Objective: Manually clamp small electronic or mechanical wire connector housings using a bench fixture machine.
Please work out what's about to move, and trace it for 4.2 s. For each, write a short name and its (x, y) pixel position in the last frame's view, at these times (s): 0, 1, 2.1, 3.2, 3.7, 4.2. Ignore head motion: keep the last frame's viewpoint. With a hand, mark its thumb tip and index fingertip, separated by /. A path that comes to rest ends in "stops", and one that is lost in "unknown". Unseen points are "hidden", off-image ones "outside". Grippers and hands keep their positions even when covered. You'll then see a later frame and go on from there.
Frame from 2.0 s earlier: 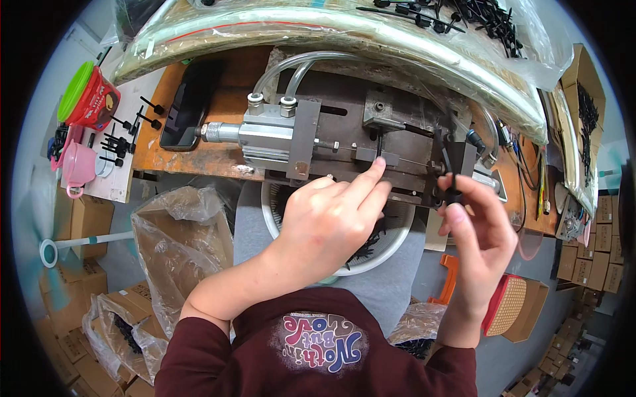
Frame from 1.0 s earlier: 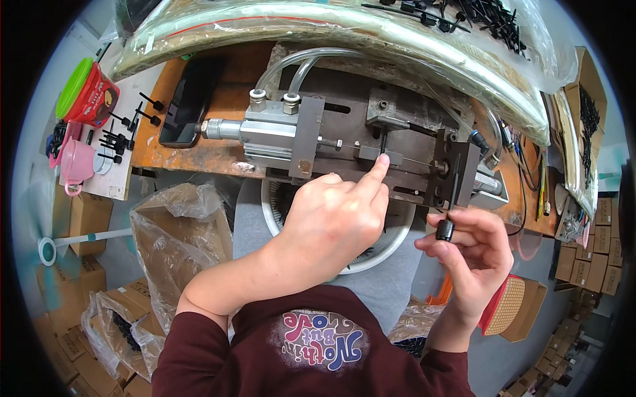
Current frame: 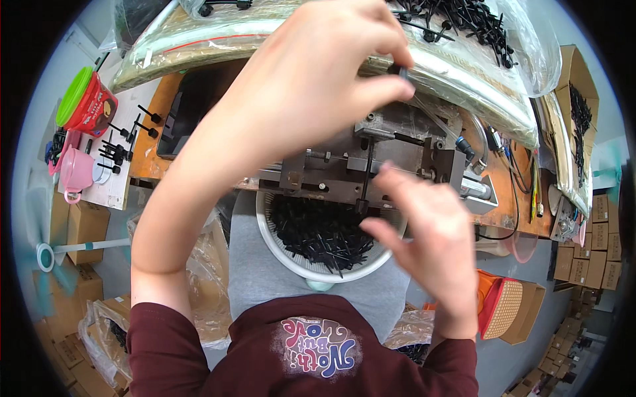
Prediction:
black plastic applicator wand: (399, 71) (371, 153) hidden hidden hidden hidden
bunch of black applicator wands: hidden (413, 25) (501, 172) (445, 225) (429, 234) (452, 244)
left hand: (400, 86)/(400, 65) (357, 222)/(362, 204) (362, 234)/(365, 213) (359, 229)/(363, 209) (380, 250)/(386, 213) (366, 234)/(366, 213)
right hand: (384, 212)/(392, 176) (435, 32)/(423, 16) (471, 163)/(470, 151) (449, 197)/(449, 176) (420, 224)/(423, 210) (434, 216)/(449, 198)

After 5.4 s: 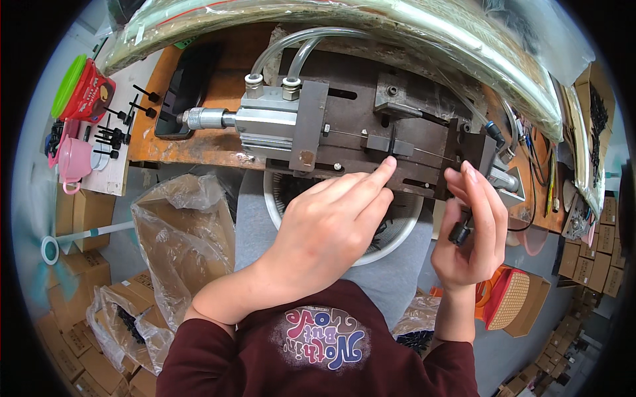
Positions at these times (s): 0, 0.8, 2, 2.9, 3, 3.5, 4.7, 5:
bunch of black applicator wands: (463, 226) (407, 171) hidden hidden hidden hidden hidden hidden
bunch of black applicator wands: hidden hidden hidden hidden hidden hidden (537, 11) (537, 56)
left hand: (374, 213)/(382, 196) (358, 248)/(370, 229) (338, 274)/(350, 250) (341, 269)/(350, 248) (337, 268)/(347, 249) (341, 273)/(348, 254) (337, 276)/(350, 258) (365, 236)/(374, 184)
right hand: (448, 204)/(467, 170) (399, 213)/(405, 195) (493, 11)/(500, 17) outside outside (437, 11)/outside (535, 3)/(533, 5) (554, 58)/(546, 44)

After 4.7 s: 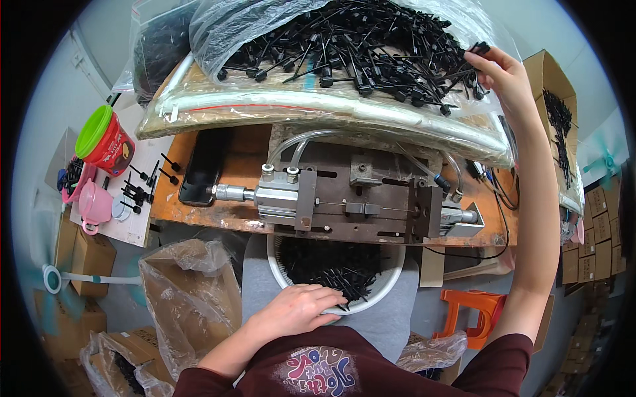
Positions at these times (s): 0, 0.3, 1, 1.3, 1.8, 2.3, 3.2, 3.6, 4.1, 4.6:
bunch of black applicator wands: (469, 62) (458, 113) (438, 190) (439, 210) (411, 247) (448, 228) (446, 229) (444, 229) (369, 217) (364, 204)
black plastic applicator wand: hidden hidden (369, 225) (362, 202) (362, 211) hidden hidden hidden hidden hidden
left hand: (335, 317)/(344, 301) (350, 271)/(349, 232) (362, 277)/(369, 258) (355, 254)/(359, 240) (374, 270)/(392, 244) (356, 258)/(359, 243) (359, 259)/(364, 242) (358, 254)/(362, 236) (374, 82)/(366, 75) (388, 127)/(384, 111)
right hand: (466, 55)/(466, 56) (469, 109)/(467, 98) (453, 194)/(459, 179) (456, 211)/(457, 195) (431, 231)/(422, 223) (448, 235)/(458, 226) (413, 239)/(422, 220) (418, 255)/(433, 238) (367, 258)/(369, 243) (363, 253)/(366, 239)

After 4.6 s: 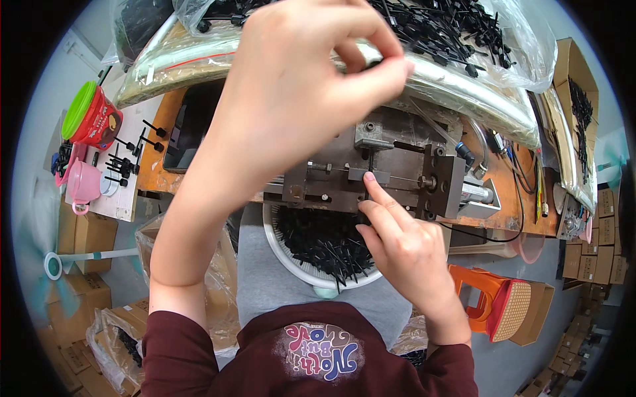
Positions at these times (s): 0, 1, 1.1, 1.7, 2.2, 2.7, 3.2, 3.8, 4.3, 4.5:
black plastic applicator wand: (376, 66) (370, 161) (371, 161) hidden hidden hidden hidden hidden hidden hidden
bunch of black applicator wands: hidden (447, 24) (453, 22) (463, 121) (474, 171) (450, 208) (484, 198) (457, 207) (469, 226) (482, 226)
black plastic applicator wand: hidden hidden hidden hidden hidden hidden (378, 191) (370, 173) hidden hidden
black plastic applicator wand: hidden hidden hidden hidden hidden hidden hidden hidden (386, 180) (371, 171)
left hand: (407, 74)/(401, 53) (360, 229)/(364, 214) (360, 229)/(364, 214) (388, 221)/(394, 166) (363, 241)/(365, 221) (378, 245)/(385, 213) (371, 261)/(377, 236) (383, 239)/(381, 212) (372, 245)/(378, 220) (366, 237)/(366, 218)
right hand: (366, 229)/(371, 213) (446, 32)/(446, 20) (448, 28)/(451, 20) (474, 102)/(457, 88) (484, 165)/(474, 147) (452, 204)/(447, 190) (487, 189)/(478, 169) (456, 210)/(448, 175) (456, 212)/(446, 182) (498, 253)/(481, 181)

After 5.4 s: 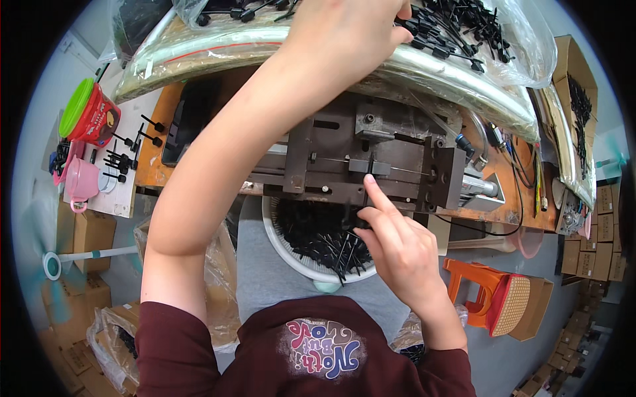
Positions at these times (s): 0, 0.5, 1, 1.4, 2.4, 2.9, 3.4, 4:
black plastic applicator wand: (405, 24) (404, 40) (379, 104) (360, 160) (376, 159) hidden hidden hidden
bunch of black applicator wands: hidden hidden hidden hidden (489, 10) (398, 180) (366, 209) (326, 213)
black plastic applicator wand: hidden hidden hidden hidden hidden hidden (401, 196) (383, 193)
left hand: (402, 39)/(391, 23) (415, 42)/(405, 30) (358, 163)/(374, 127) (356, 229)/(358, 209) (363, 226)/(367, 209) (385, 237)/(354, 127) (381, 229)/(385, 192) (336, 225)/(349, 237)
right hand: (366, 231)/(370, 218) (375, 225)/(371, 206) (377, 222)/(373, 205) (401, 28)/(413, 1) outside (410, 148)/(402, 143) (407, 201)/(401, 177) (383, 213)/(388, 200)

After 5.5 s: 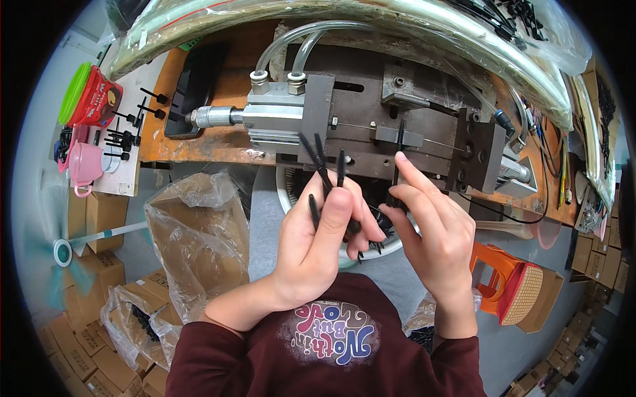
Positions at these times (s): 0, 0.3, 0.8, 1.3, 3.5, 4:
bunch of black applicator wands: (330, 184) (337, 184) (364, 184) (330, 184) (305, 214) (374, 182)
black plastic applicator wand: (397, 159) (399, 145) hidden hidden hidden hidden
black plastic applicator wand: hidden hidden (393, 168) (400, 136) hidden hidden
left hand: (335, 192)/(355, 210) (335, 180)/(355, 229) (365, 189)/(373, 224) (341, 183)/(359, 203) (360, 200)/(374, 196) (348, 232)/(374, 157)
right hand: (393, 208)/(403, 194) (396, 192)/(404, 182) (374, 251)/(374, 232) (393, 193)/(398, 179) (395, 196)/(399, 182) (495, 32)/(505, 3)

